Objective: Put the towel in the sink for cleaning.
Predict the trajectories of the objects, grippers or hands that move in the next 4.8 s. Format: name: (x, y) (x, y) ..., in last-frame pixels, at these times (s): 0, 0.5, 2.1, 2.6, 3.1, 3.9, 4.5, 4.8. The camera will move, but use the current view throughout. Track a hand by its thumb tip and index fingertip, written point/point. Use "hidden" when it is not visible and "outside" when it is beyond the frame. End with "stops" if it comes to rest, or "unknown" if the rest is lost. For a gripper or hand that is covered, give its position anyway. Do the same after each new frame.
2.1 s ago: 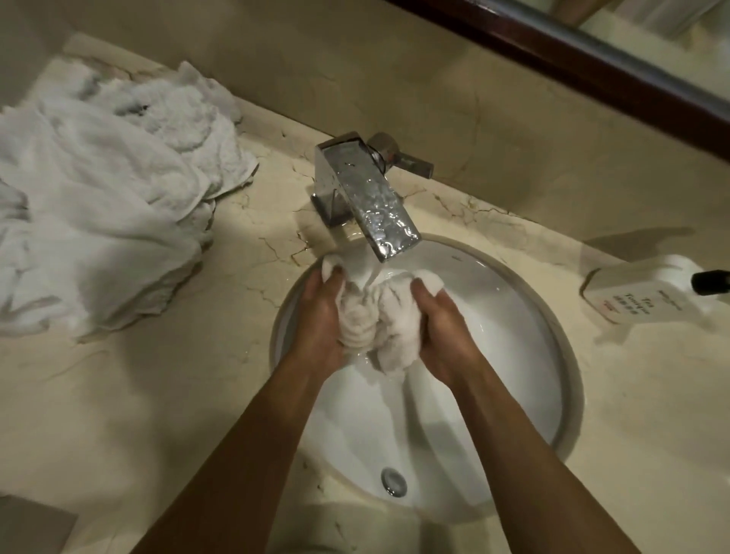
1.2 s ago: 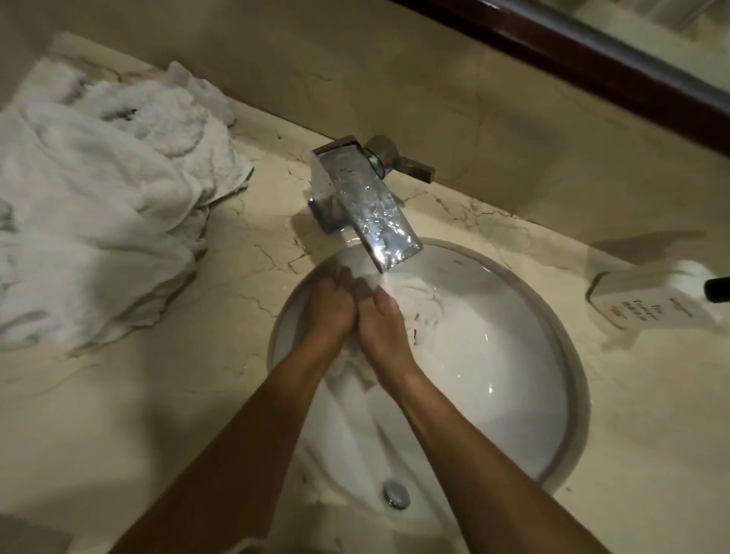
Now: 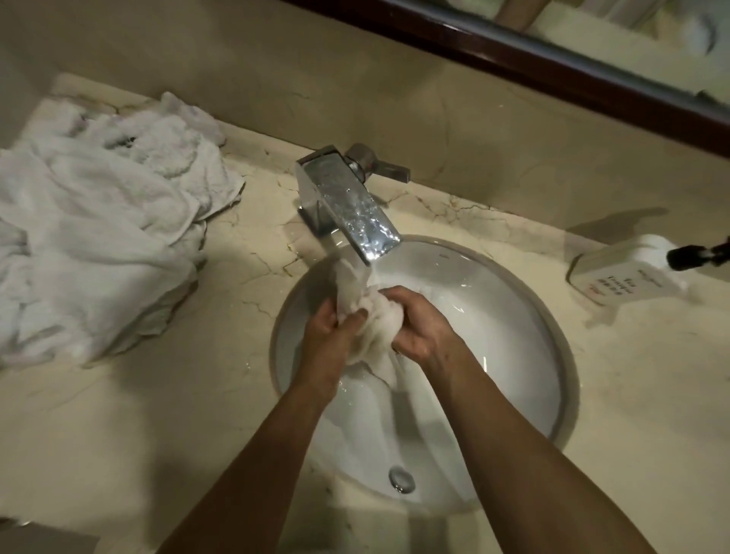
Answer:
small white towel with dark flower logo: (368, 321) (376, 341) (363, 336) (362, 345) (362, 353) (348, 350) (361, 345) (389, 337)
left hand: (372, 307)/(363, 294) (352, 329)/(360, 327) (311, 298)/(331, 302) unknown
right hand: (371, 294)/(355, 293) (399, 319)/(385, 312) (418, 297)/(396, 305) unknown

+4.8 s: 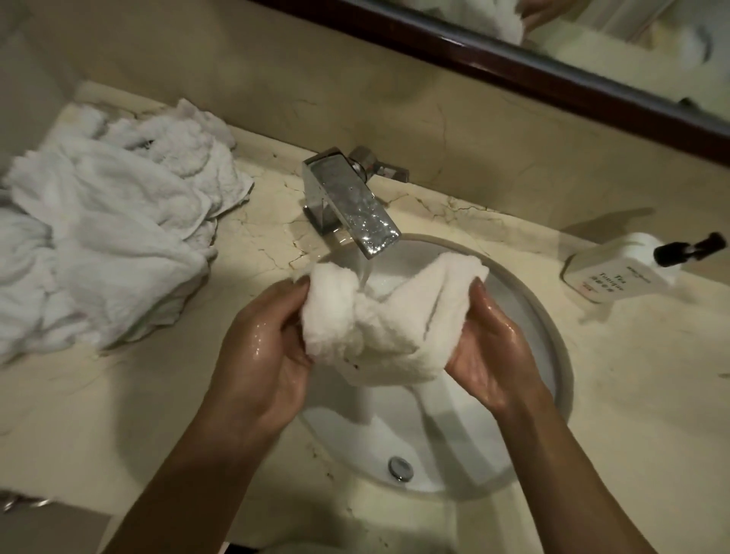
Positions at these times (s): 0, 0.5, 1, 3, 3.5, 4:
small white towel with dark flower logo: (388, 326) (362, 334) (383, 337) hidden (354, 340) (366, 354)
left hand: (311, 289)/(335, 278) (342, 319)/(353, 309) (343, 314)/(359, 306) unknown
right hand: (462, 284)/(418, 279) (374, 327)/(367, 343) (423, 335)/(413, 323) unknown

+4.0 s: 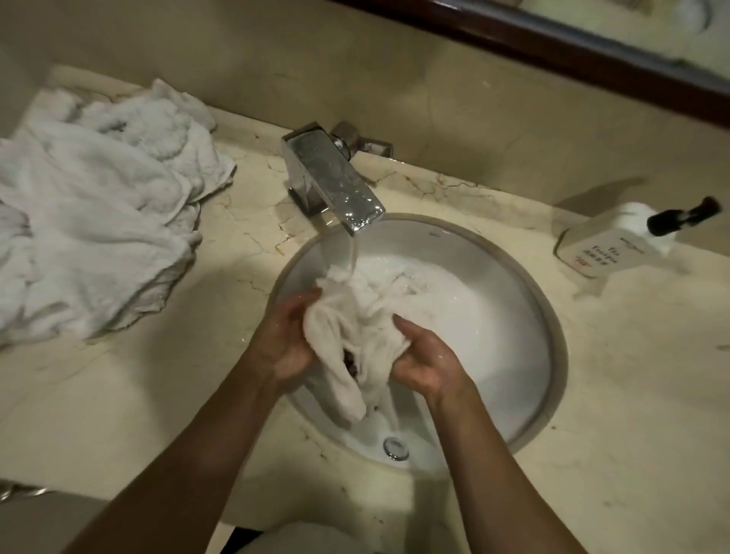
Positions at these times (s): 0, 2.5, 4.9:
small white towel with dark flower logo: (356, 335) (350, 305) (352, 311)
left hand: (331, 295)/(343, 285) (348, 250)/(350, 247) (345, 284)/(350, 285)
right hand: (378, 313)/(360, 316) (352, 240)/(355, 245) (355, 242)/(341, 261)

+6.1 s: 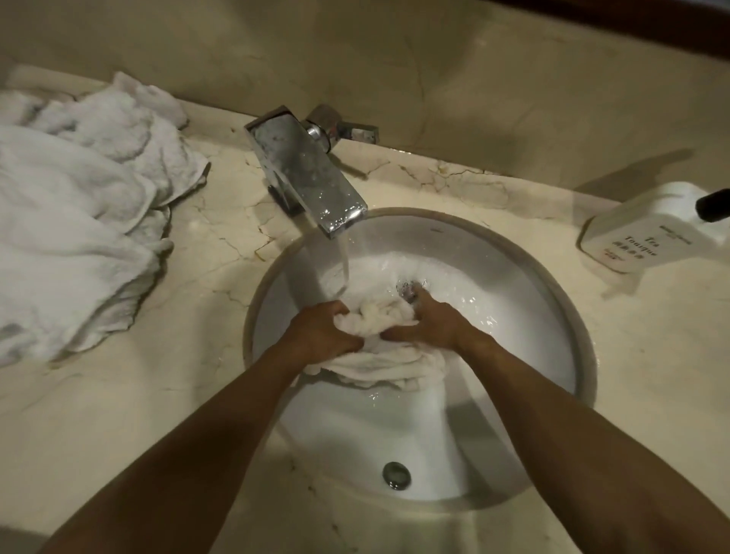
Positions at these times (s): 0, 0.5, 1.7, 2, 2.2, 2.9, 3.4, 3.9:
small white towel with dark flower logo: (376, 343) (371, 335) (352, 320) (412, 309) (429, 348) (400, 381) (397, 365) (356, 350)
left hand: (365, 343)/(352, 314) (333, 305)/(320, 289) (400, 442)/(386, 356) (418, 437)/(414, 374) (469, 411)/(470, 430) (361, 372)/(333, 300) (419, 348)/(437, 309) (394, 293)/(393, 295)
right hand: (378, 336)/(411, 285) (382, 320)/(404, 287) (414, 195)/(359, 211) (615, 121)/(551, 155) (577, 252)/(479, 243) (391, 364)/(387, 343) (376, 382)/(386, 324) (301, 391)/(329, 341)

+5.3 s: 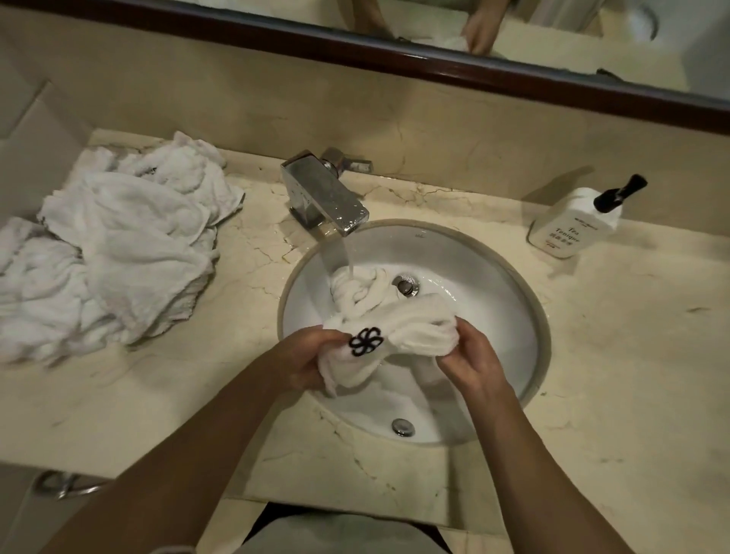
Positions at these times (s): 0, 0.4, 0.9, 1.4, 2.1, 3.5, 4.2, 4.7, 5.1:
small white towel with dark flower logo: (382, 328) (395, 329) (370, 307) (376, 307) (382, 324) (377, 347) (370, 336) (368, 316) (356, 336)
left hand: (349, 341)/(361, 341) (332, 318)/(346, 311) (350, 284)/(361, 305) (385, 298)/(398, 313) (364, 317)/(367, 334) (333, 327)/(367, 337) (359, 317)/(366, 331) (367, 309)/(374, 327) (330, 300)/(340, 320)
right hand: (437, 320)/(424, 306) (475, 306)/(441, 309) (365, 309)/(349, 316) (381, 302)/(365, 306) (393, 327)/(390, 321) (425, 326)/(393, 332) (373, 323)/(357, 331) (365, 318)/(352, 323) (354, 323)/(333, 334)

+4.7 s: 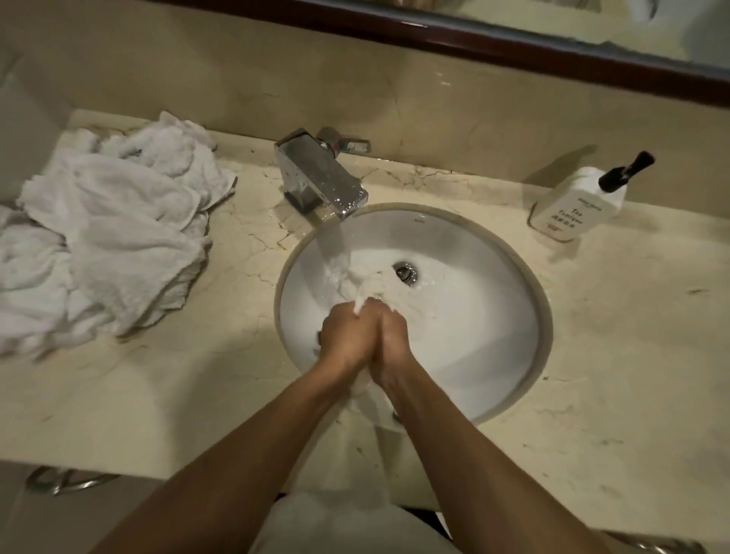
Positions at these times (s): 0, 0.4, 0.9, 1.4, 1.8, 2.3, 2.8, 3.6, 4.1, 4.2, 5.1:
small white towel with dark flower logo: (367, 303) (356, 323) (369, 312) (377, 341) (376, 329) (372, 311) (358, 321) (363, 328) (371, 315) (371, 315) (369, 324)
left hand: (366, 295)/(374, 313) (329, 287)/(339, 307) (379, 319)/(387, 341) (339, 333)/(357, 340) (328, 289)/(339, 296) (368, 283)/(375, 311) (344, 274)/(357, 301) (318, 337)/(321, 355) (326, 289)/(339, 309) (340, 289)/(348, 306) (321, 303)/(352, 308)
right hand: (365, 305)/(351, 310) (353, 310)/(332, 321) (372, 301)/(359, 307) (390, 341)/(379, 355) (408, 302)/(384, 310) (368, 299)/(351, 309) (349, 294)/(331, 310) (404, 318)/(393, 323) (343, 317)/(329, 333) (352, 309)/(336, 323) (425, 295)/(382, 305)

